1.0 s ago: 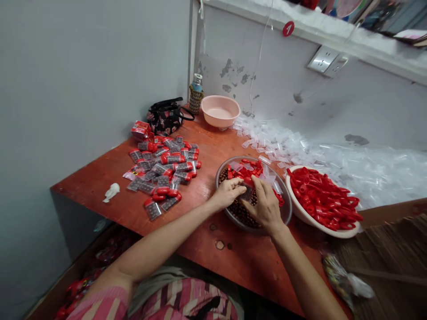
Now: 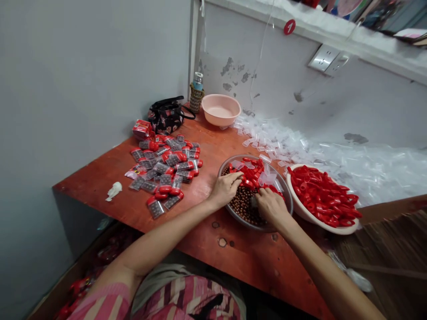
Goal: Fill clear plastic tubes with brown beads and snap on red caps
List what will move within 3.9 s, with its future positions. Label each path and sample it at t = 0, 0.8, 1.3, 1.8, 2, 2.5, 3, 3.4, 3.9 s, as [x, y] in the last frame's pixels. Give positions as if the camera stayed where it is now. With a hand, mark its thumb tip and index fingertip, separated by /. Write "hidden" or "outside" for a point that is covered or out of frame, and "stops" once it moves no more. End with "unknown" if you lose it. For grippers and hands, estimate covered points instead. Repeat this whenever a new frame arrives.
clear plastic tube: [254, 202] [256, 192] [256, 195] [255, 194] [253, 186] [254, 189] [254, 194] [249, 195] [252, 200]
red plastic cap: hidden hidden hidden hidden hidden [274, 200] [263, 195] [258, 193] [261, 200]
left hand: [242, 179]/[246, 172] [254, 195]/[260, 188] [255, 198]/[259, 191] [254, 196]/[258, 190] [254, 189]/[256, 181] [254, 192]/[257, 188] [257, 197]/[262, 193] [253, 199]/[261, 196] [256, 207]/[260, 208]
right hand: [259, 199]/[255, 200] [258, 200]/[257, 187] [259, 202]/[257, 193] [262, 202]/[265, 199] [273, 204]/[270, 198] [273, 203]/[273, 201] [268, 196]/[264, 187] [262, 200]/[257, 191] [259, 203]/[247, 183]

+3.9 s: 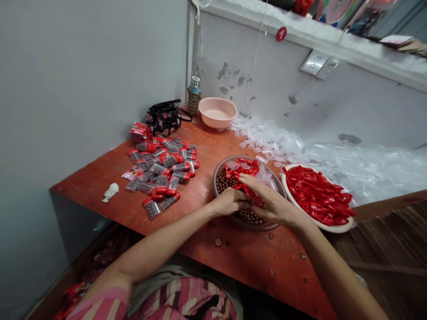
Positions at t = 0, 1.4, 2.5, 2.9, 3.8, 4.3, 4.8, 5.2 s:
clear plastic tube: [246, 199] [240, 183] hidden hidden hidden hidden hidden hidden
clear plastic tube: hidden hidden [243, 176] [260, 186] [250, 192] [252, 198] [242, 184] [242, 183]
left hand: [250, 205]/[254, 207] [244, 184]/[243, 180] [236, 181]/[241, 173] [242, 188]/[247, 186] [244, 193]/[250, 188] [249, 200]/[257, 197] [243, 181]/[245, 177] [244, 182]/[245, 177]
right hand: [253, 202]/[241, 182] [238, 192]/[243, 168] [245, 180]/[244, 167] [260, 194]/[256, 189] [249, 198]/[250, 191] [255, 204]/[251, 200] [256, 195]/[254, 194] [245, 198]/[247, 198]

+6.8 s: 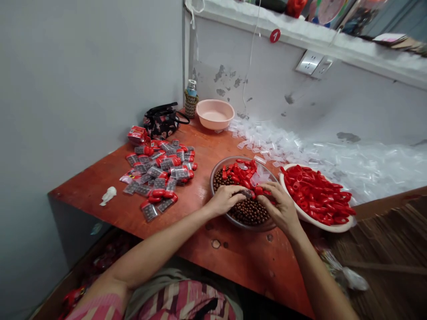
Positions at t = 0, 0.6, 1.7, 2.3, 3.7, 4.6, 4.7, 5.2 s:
clear plastic tube: [246, 193] [242, 198] [241, 198] [244, 202] hidden [198, 179] stops
red plastic cap: [258, 191] [248, 199] [247, 197] [252, 202] hidden [204, 181] stops
clear plastic tube: hidden hidden hidden hidden [255, 180] [248, 190] [250, 189] [234, 187]
left hand: [246, 196]/[252, 194] [245, 201]/[250, 199] [243, 201]/[249, 198] [248, 204]/[254, 200] [222, 181]/[229, 173] [242, 194]/[249, 185] [244, 195]/[250, 186] [232, 182]/[237, 173]
right hand: [260, 196]/[256, 187] [253, 205]/[246, 196] [253, 203]/[245, 192] [256, 201]/[249, 196] [256, 184]/[256, 181] [245, 197]/[247, 192] [248, 197]/[249, 191] [238, 201]/[235, 198]

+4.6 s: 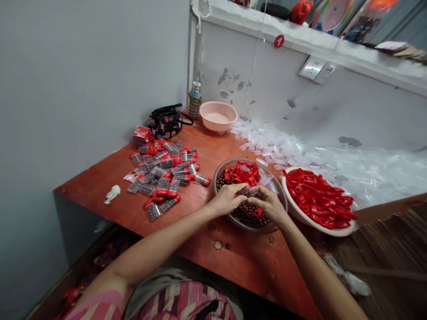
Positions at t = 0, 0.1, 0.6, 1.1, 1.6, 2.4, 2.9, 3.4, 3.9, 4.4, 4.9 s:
clear plastic tube: [252, 191] [253, 191] [238, 189] [247, 192] [249, 200] [247, 191] [250, 193] [248, 196] [243, 197] stops
red plastic cap: hidden hidden hidden hidden hidden hidden [263, 191] [255, 196] [249, 195] [254, 198] [250, 197]
left hand: [245, 196]/[252, 186] [247, 196]/[254, 188] [236, 183]/[240, 174] [245, 196]/[252, 191] [247, 201]/[256, 197] [247, 192]/[251, 187] [249, 196]/[255, 193] [249, 199]/[255, 196] [247, 200]/[253, 196] [250, 201]/[256, 197] [249, 199]/[257, 195]
right hand: [249, 199]/[250, 193] [252, 198]/[252, 193] [240, 202]/[237, 199] [251, 200]/[251, 189] [256, 205]/[251, 197] [262, 212]/[255, 209] [264, 198]/[262, 189] [259, 200]/[255, 191] [253, 202]/[249, 195] [272, 200]/[262, 195] [252, 196]/[241, 193]

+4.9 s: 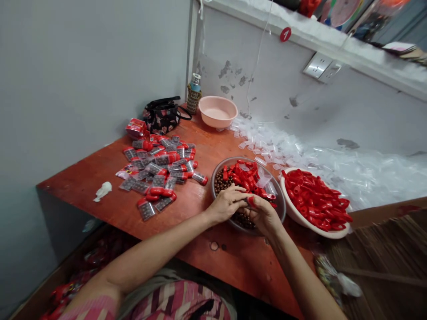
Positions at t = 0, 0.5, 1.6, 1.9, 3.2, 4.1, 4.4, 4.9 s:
clear plastic tube: [244, 199] [189, 157] [194, 158] stops
red plastic cap: [251, 200] hidden [201, 158] stops
clear plastic tube: hidden [262, 176] [236, 182] [237, 184] [242, 186] [241, 187] [242, 190] [245, 193]
left hand: [249, 202]/[257, 197] [201, 157]/[201, 144] [241, 182]/[243, 168] [235, 178]/[240, 172] [248, 189]/[247, 184] [247, 189]/[246, 185] [247, 189]/[246, 186] [247, 196]/[253, 193]
right hand: [252, 198]/[240, 195] [263, 183]/[257, 180] [257, 207]/[252, 211] [243, 205]/[240, 203] [255, 195]/[256, 198] [255, 198]/[252, 200] [250, 198]/[249, 189] [259, 198]/[255, 188]

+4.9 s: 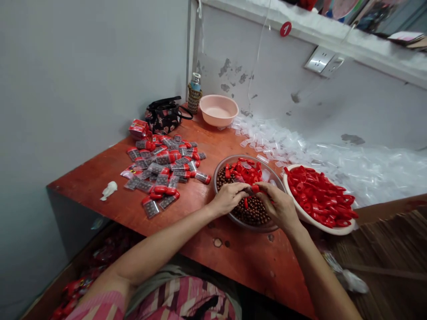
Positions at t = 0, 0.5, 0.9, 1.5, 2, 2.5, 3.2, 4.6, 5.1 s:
clear plastic tube: [247, 190] [244, 194] [244, 187] [245, 194] [202, 154] [206, 171] stops
red plastic cap: [256, 188] [251, 194] [252, 187] [252, 195] [210, 152] [212, 168] stops
clear plastic tube: hidden hidden hidden hidden hidden [262, 185] [249, 195] [242, 183] [249, 189]
left hand: [249, 192]/[255, 190] [246, 196]/[254, 192] [246, 192]/[251, 185] [248, 196]/[256, 192] [206, 158]/[207, 149] [237, 186]/[244, 180] [242, 191]/[248, 179] [246, 183]/[244, 178] [249, 191]/[254, 187]
right hand: [261, 194]/[257, 185] [256, 199]/[250, 193] [274, 193]/[266, 186] [254, 193]/[248, 187] [242, 161]/[249, 162] [260, 185]/[261, 185] [250, 202]/[250, 196] [248, 192]/[243, 191] [264, 193]/[258, 184]

